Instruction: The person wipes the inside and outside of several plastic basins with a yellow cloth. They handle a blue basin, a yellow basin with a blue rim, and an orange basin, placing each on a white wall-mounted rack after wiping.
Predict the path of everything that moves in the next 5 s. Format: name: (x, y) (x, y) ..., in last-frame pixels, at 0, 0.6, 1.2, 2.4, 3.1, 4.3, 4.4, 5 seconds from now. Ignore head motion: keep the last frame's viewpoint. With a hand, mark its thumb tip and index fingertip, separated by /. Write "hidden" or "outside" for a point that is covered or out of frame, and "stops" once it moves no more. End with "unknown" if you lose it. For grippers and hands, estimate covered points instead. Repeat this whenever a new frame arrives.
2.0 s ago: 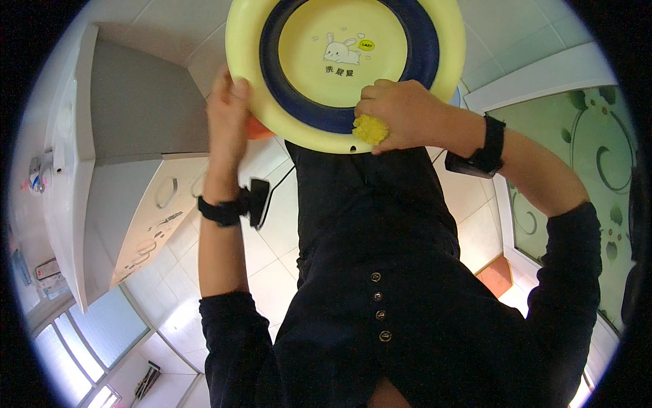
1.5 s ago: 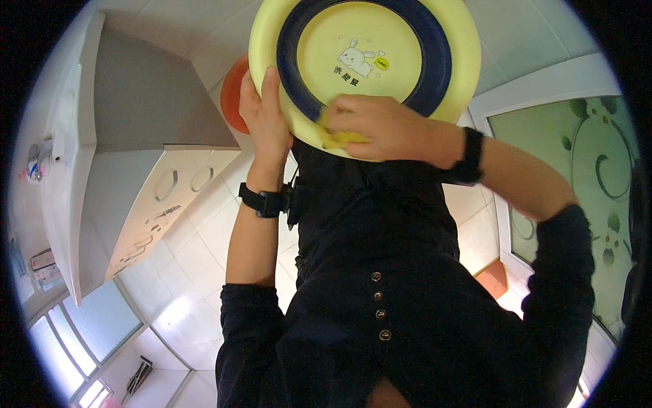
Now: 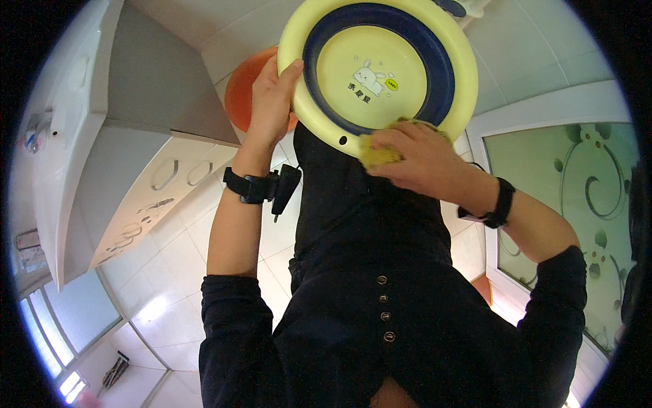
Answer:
yellow basin with navy band: (375, 71) (383, 69) (346, 62) (363, 66) (361, 67) (360, 74) stops
yellow cloth: (392, 146) (370, 131) (399, 94) (403, 97) (469, 102) (346, 146) (358, 144) (364, 152)
left hand: (299, 61)/(304, 52) (317, 83)/(305, 70) (273, 78)/(252, 42) (287, 90)/(263, 51) (282, 96)/(261, 58) (245, 97)/(256, 75) (242, 98)/(254, 79) (254, 95)/(251, 79)
right hand: (395, 173)/(377, 169) (362, 163)/(355, 155) (409, 107)/(396, 93) (405, 113)/(401, 102) (408, 100)/(406, 101) (338, 150)/(328, 143) (356, 146)/(351, 138) (347, 136)/(329, 124)

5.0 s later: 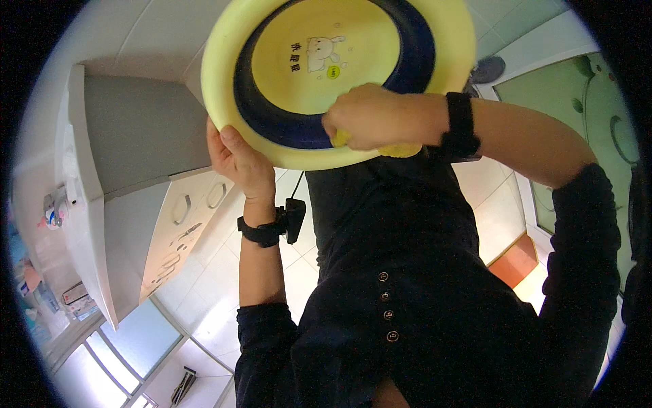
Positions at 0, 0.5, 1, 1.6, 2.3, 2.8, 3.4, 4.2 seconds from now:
yellow basin with navy band: (334, 63) (326, 61) (336, 58) (338, 59) (336, 50) (334, 47) (333, 46) (329, 47)
yellow cloth: (365, 143) (302, 113) (348, 96) (365, 65) (387, 28) (338, 95) (345, 96) (333, 103)
left hand: (222, 127)/(219, 107) (251, 108)/(221, 97) (254, 107)/(224, 97) (257, 102)/(228, 88) (253, 97)/(228, 77) (252, 87)/(230, 64) (255, 83)/(230, 59) (259, 92)/(232, 64)
right hand: (341, 131)/(320, 122) (295, 120)/(277, 102) (316, 87)/(300, 74) (393, 75)/(390, 68) (381, 35)/(368, 25) (355, 103)/(328, 87) (359, 90)/(349, 82) (352, 102)/(338, 89)

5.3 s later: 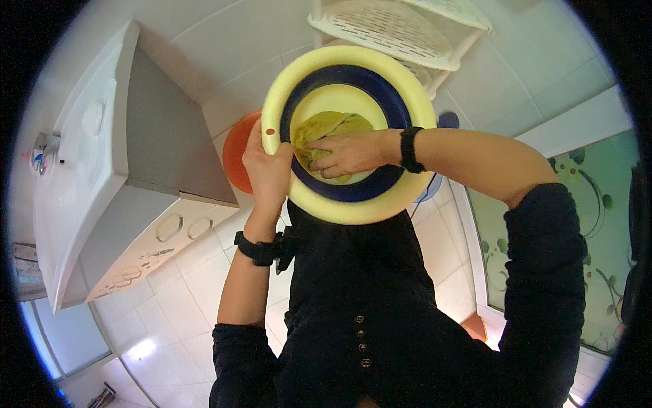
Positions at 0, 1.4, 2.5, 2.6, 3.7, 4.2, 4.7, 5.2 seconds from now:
yellow basin with navy band: (346, 133) (358, 144) (346, 137) (345, 135) (358, 38) (321, 75) (329, 89) (330, 110)
yellow cloth: (328, 138) (346, 185) (315, 211) (325, 215) (431, 100) (349, 158) (342, 113) (348, 82)
left hand: (284, 146)/(271, 118) (287, 160)/(275, 132) (276, 161)/(260, 143) (276, 162)/(259, 144) (384, 128)/(348, 73) (255, 99)/(286, 75) (271, 107)/(305, 82) (265, 144)/(294, 111)
right hand: (340, 167)/(322, 168) (351, 192)/(341, 181) (319, 230)/(309, 202) (332, 230)/(322, 204) (390, 98)/(399, 74) (361, 176)/(346, 146) (365, 125)/(339, 106) (350, 78)/(341, 48)

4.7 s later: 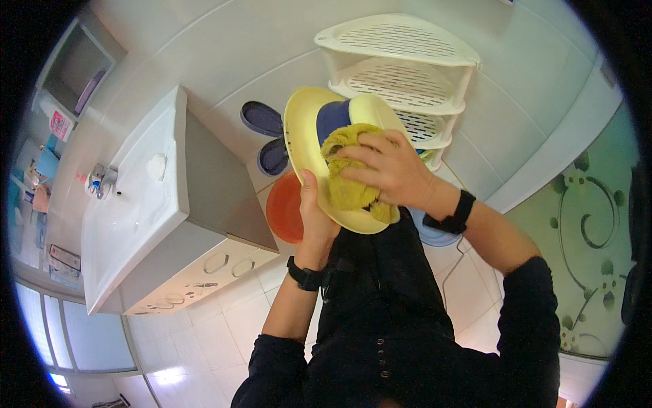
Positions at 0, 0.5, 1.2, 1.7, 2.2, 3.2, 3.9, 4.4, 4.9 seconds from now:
yellow basin with navy band: (341, 153) (344, 169) (352, 170) (349, 166) (335, 167) (332, 165) (351, 168) (344, 165) (355, 172)
yellow cloth: (354, 171) (357, 144) (359, 142) (331, 163) (343, 232) (378, 103) (337, 174) (367, 204) (322, 162)
left hand: (298, 170)/(323, 148) (295, 198)/(318, 172) (295, 194)/(325, 168) (277, 195)/(303, 167) (257, 191)/(291, 162) (261, 181)/(296, 152) (288, 180)/(319, 158) (278, 187)/(304, 165) (283, 200)/(302, 179)
right hand: (374, 179)/(349, 166) (358, 141)/(349, 116) (369, 133)/(354, 120) (326, 162)/(318, 147) (344, 250)/(326, 238) (380, 105)/(369, 82) (355, 205)/(361, 195) (372, 201)/(383, 190) (351, 172)/(344, 162)

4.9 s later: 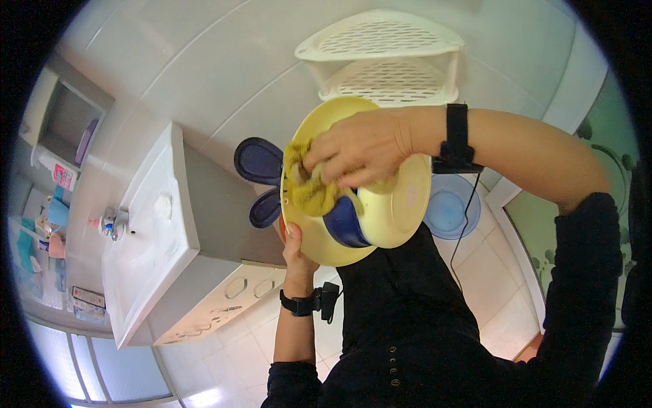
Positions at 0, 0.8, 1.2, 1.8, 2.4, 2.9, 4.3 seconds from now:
yellow basin with navy band: (354, 184) (352, 182) (356, 156) (377, 130) (361, 181) (373, 180) (338, 184)
yellow cloth: (316, 182) (440, 172) (441, 135) (412, 136) (363, 139) (409, 127) (401, 171)
left hand: (287, 223)/(304, 198) (281, 227)/(298, 203) (283, 207)/(290, 197) (297, 247)/(278, 221) (317, 184)/(335, 179) (338, 207)/(334, 184) (274, 198)/(289, 185)
right hand: (347, 187)/(338, 177) (411, 149)/(416, 150) (425, 107)/(428, 113) (409, 50)/(406, 47) (369, 140)/(363, 118) (380, 122)/(376, 119) (399, 163)/(397, 158)

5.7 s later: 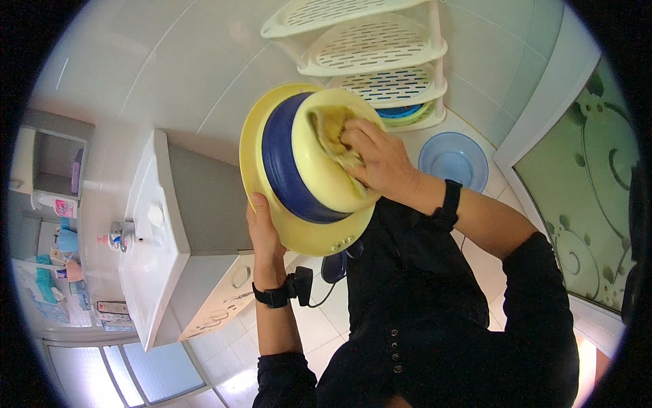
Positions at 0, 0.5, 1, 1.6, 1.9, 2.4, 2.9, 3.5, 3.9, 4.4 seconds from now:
yellow basin with navy band: (311, 165) (311, 167) (307, 169) (304, 173) (305, 171) (321, 154) (332, 164) (316, 96) (347, 146) (347, 138)
yellow cloth: (338, 138) (392, 135) (387, 183) (376, 178) (388, 147) (287, 162) (373, 87) (384, 3) (333, 75) (325, 150)
left hand: (252, 192)/(267, 176) (246, 201)/(265, 183) (244, 197)/(261, 179) (242, 198)/(259, 180) (241, 195)/(262, 179) (257, 211)/(281, 177) (303, 229)/(295, 187) (222, 202)/(251, 155) (297, 156)/(310, 145) (284, 167)/(312, 159)
right hand: (344, 161)/(345, 143) (381, 123)/(383, 121) (375, 179)/(383, 174) (375, 188)/(370, 173) (382, 154)/(384, 137) (306, 205)/(302, 202) (360, 92)/(352, 85) (369, 27)/(352, 8) (328, 73)/(316, 57) (329, 171)/(320, 167)

